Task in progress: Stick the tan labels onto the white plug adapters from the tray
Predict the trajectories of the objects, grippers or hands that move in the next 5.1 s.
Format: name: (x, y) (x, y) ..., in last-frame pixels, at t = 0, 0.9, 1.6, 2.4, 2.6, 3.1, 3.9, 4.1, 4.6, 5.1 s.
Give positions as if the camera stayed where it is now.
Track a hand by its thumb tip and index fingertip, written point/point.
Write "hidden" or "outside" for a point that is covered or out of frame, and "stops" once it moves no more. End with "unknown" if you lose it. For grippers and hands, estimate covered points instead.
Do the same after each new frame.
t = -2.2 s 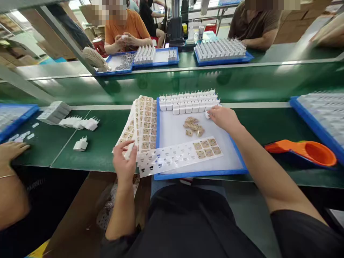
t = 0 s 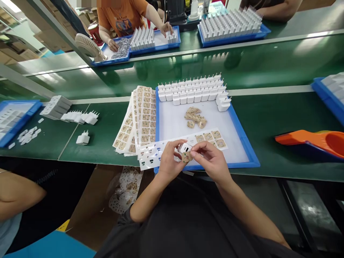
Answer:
white plug adapter: (184, 149) (187, 151) (185, 150) (185, 149) (185, 149) (183, 150) (78, 139) (74, 141) stops
white plug adapter: (224, 105) (224, 105) (224, 105) (224, 105) (224, 105) (224, 105) (224, 105) (221, 104) (212, 108) (184, 151)
tan label: (187, 156) (189, 151) (185, 150) (186, 155) (185, 155) (180, 153) hidden hidden hidden hidden
left hand: (190, 155)/(184, 143) (190, 158)/(185, 145) (188, 157)/(183, 146) (189, 155)/(183, 152) (188, 155)/(182, 153) (186, 158)/(178, 148) (97, 138)/(85, 140) unknown
right hand: (191, 152)/(192, 152) (194, 145)/(195, 147) (189, 148)/(191, 145) (188, 148)/(188, 146) (190, 148)/(189, 146) (188, 155)/(187, 156) (205, 121)/(203, 117) (221, 108)/(219, 100) (217, 107)/(220, 106) (189, 140)/(187, 142)

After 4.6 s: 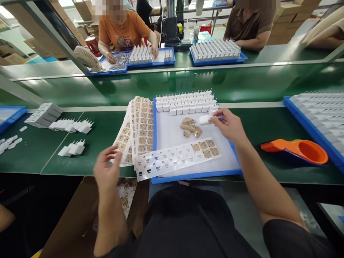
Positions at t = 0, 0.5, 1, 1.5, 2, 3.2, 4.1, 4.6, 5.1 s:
white plug adapter: (205, 120) (183, 159) (180, 157) (178, 152) (179, 154) (177, 155) (182, 162) stops
tan label: hidden hidden hidden hidden (196, 147) (196, 150) (186, 162) stops
left hand: (120, 151)/(117, 146) (189, 166)/(184, 150) (188, 160)/(184, 155) (180, 157)/(178, 150) (186, 160)/(177, 152) (185, 158)/(177, 154) (186, 171)/(185, 154) (181, 167)/(180, 154) (182, 168)/(181, 155)
right hand: (210, 118)/(212, 118) (186, 149)/(184, 151) (194, 146)/(190, 145) (193, 146)/(191, 147) (200, 145)/(197, 146) (196, 148)/(195, 151) (191, 162)/(193, 163) (191, 161)/(191, 161) (189, 160)/(191, 160)

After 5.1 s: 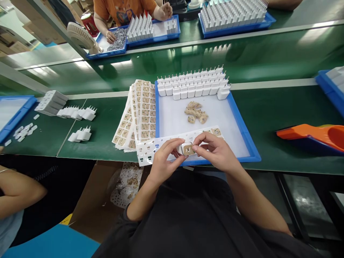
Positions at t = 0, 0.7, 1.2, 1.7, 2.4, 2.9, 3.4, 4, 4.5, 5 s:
tan label: (189, 150) (188, 150) (185, 149) (183, 148) (182, 146) (184, 151) stops
left hand: (185, 155)/(185, 141) (185, 155)/(185, 141) (184, 154)/(185, 141) (185, 154)/(183, 142) (185, 153)/(178, 142) (186, 151)/(182, 147) (187, 154)/(181, 147) (183, 152)/(179, 146) (184, 151)/(181, 149) (185, 152)/(182, 149)
right hand: (193, 147)/(195, 147) (192, 147)/(194, 147) (188, 145)/(192, 146) (187, 144)/(191, 140) (185, 148)/(183, 140) (185, 146)/(186, 142) (188, 150)/(187, 144) (185, 146)/(184, 141) (185, 146)/(184, 144) (186, 146)/(185, 145)

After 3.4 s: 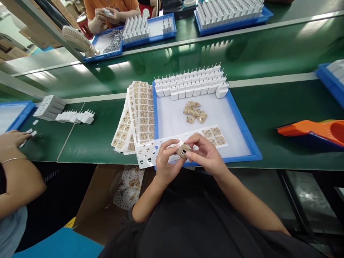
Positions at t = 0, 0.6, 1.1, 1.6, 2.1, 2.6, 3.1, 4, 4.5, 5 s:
white plug adapter: (183, 149) (180, 149) (181, 150) (182, 150) (183, 150) (182, 150) (149, 139) (75, 139) stops
white plug adapter: (222, 91) (222, 91) (222, 91) (222, 91) (222, 91) (222, 91) (222, 91) (221, 91) (192, 136) (176, 146)
left hand: (186, 155)/(180, 148) (182, 153)/(178, 148) (183, 153)/(180, 150) (184, 153)/(181, 151) (184, 153)/(182, 151) (185, 154)/(179, 148) (151, 146)/(141, 134) (84, 136)/(70, 142) (192, 150)/(184, 130) (191, 148)/(175, 141)
right hand: (186, 152)/(185, 145) (184, 147)/(183, 142) (184, 147)/(183, 146) (185, 147)/(183, 146) (185, 147)/(185, 147) (188, 154)/(185, 156) (199, 112)/(200, 109) (221, 91)/(224, 88) (201, 128)/(198, 127) (207, 130)/(203, 129)

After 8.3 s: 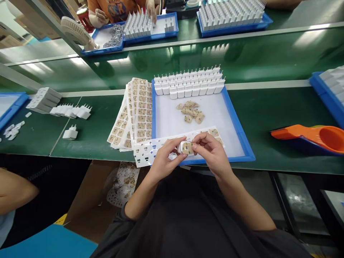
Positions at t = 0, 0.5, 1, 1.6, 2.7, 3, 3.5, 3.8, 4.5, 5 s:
left hand: (186, 154)/(187, 138) (187, 154)/(187, 138) (186, 153)/(186, 137) (186, 154)/(185, 137) (184, 153)/(184, 139) (182, 150)/(180, 138) (184, 150)/(181, 143) (185, 151)/(182, 146) (186, 155)/(181, 145) (183, 153)/(180, 148)
right hand: (192, 144)/(194, 143) (192, 143)/(193, 143) (192, 143)/(194, 143) (191, 143)/(193, 143) (184, 143)/(188, 141) (180, 150)/(184, 139) (181, 146)/(185, 141) (185, 144)/(186, 142) (188, 145)/(186, 146) (183, 151)/(183, 145)

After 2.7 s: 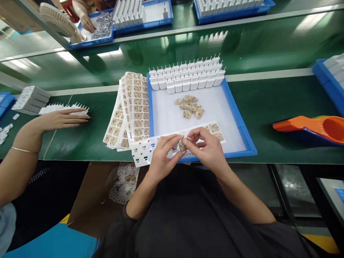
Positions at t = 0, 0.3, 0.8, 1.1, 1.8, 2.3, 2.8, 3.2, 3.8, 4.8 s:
white plug adapter: (182, 144) (182, 142) (183, 143) (183, 145) (182, 148) (180, 148) (181, 149) (182, 149) (183, 149) (62, 132)
left hand: (185, 151)/(184, 136) (182, 148)/(179, 136) (184, 148)/(181, 141) (185, 149)/(182, 144) (186, 153)/(181, 143) (183, 151)/(180, 146) (184, 151)/(182, 146) (185, 151)/(182, 145) (186, 152)/(183, 144) (78, 131)/(66, 130)
right hand: (184, 141)/(188, 139) (180, 149)/(183, 137) (181, 144)/(185, 139) (185, 142)/(186, 139) (188, 143)/(186, 144) (184, 149)/(183, 143) (186, 146)/(185, 143) (187, 145)/(186, 143) (188, 144)/(185, 143) (203, 109)/(201, 107)

